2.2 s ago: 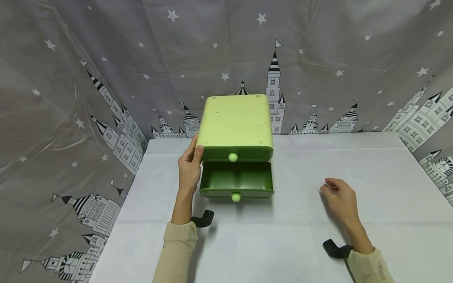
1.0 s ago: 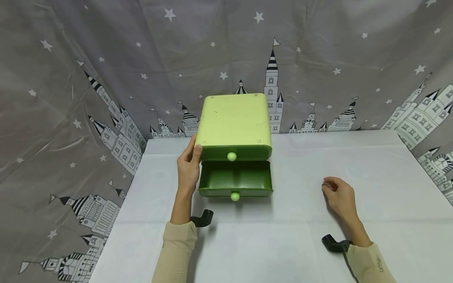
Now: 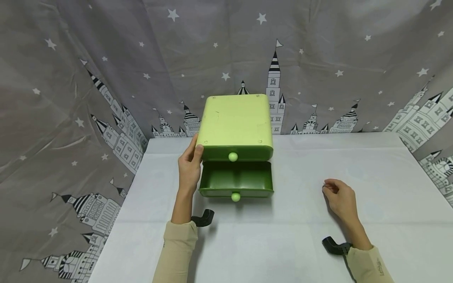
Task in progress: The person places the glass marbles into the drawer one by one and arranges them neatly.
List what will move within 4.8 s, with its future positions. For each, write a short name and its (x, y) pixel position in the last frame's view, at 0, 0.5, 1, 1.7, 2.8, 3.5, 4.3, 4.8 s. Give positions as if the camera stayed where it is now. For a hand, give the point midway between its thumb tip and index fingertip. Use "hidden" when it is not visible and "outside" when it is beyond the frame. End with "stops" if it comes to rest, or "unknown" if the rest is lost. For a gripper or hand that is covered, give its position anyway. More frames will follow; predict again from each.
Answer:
clear glass marble: (325, 186) (325, 186) (324, 185) (318, 181) (293, 182) (279, 183) (271, 183) hidden
right hand: (316, 184) (316, 184) (316, 184) (310, 180) (285, 182) (271, 182) (262, 181) (259, 180)

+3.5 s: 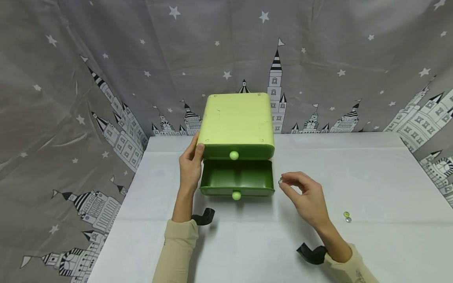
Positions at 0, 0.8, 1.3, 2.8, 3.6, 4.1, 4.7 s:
right hand: (272, 181) (263, 180) (260, 179) (271, 187) (286, 192) (301, 197) (315, 200)

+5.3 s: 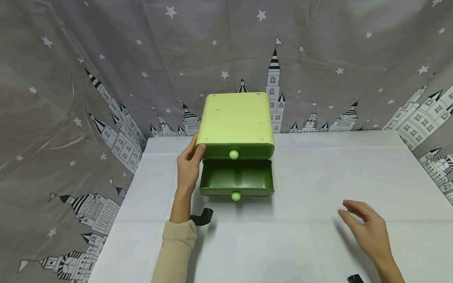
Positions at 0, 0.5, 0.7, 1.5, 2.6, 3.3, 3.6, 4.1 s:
yellow-green glass marble: hidden hidden hidden (346, 212) (346, 212) (345, 211) (343, 209) (321, 204)
right hand: (331, 206) (336, 208) (337, 209) (336, 209) (335, 210) (335, 209) (334, 208) (311, 205)

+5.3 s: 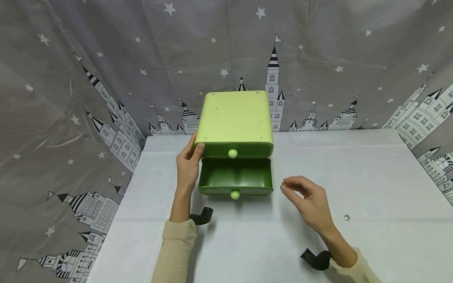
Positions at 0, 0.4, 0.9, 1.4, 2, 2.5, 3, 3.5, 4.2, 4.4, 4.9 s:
yellow-green glass marble: (282, 186) (276, 177) (268, 174) (265, 172) hidden hidden hidden hidden hidden hidden hidden
right hand: (274, 186) (267, 178) (259, 175) (256, 174) (258, 175) (263, 178) (275, 182) (289, 191) (307, 194) (312, 197) (329, 201)

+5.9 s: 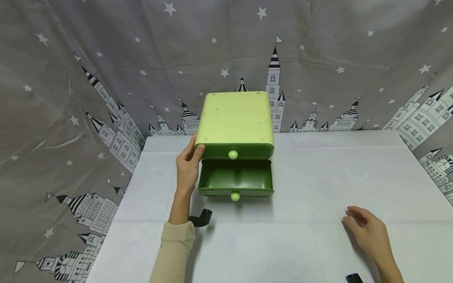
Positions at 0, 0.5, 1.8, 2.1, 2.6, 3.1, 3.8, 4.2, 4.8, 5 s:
clear glass marble: hidden (348, 217) (348, 216) (348, 214) (347, 210) (340, 208) (314, 200) (294, 193) (276, 186) (269, 186)
right hand: (337, 211) (338, 214) (338, 212) (340, 211) (338, 208) (330, 207) (304, 200) (285, 193) (266, 187) (260, 185)

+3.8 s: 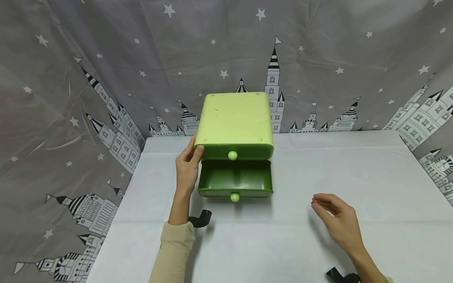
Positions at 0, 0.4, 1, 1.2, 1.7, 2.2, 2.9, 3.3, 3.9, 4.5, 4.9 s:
clear glass marble: (313, 201) (293, 194) (275, 187) (269, 187) (260, 181) hidden hidden hidden hidden hidden hidden
right hand: (303, 201) (284, 193) (266, 187) (259, 186) (250, 181) (248, 180) (248, 185) (247, 193) (238, 203) (226, 204) (226, 201)

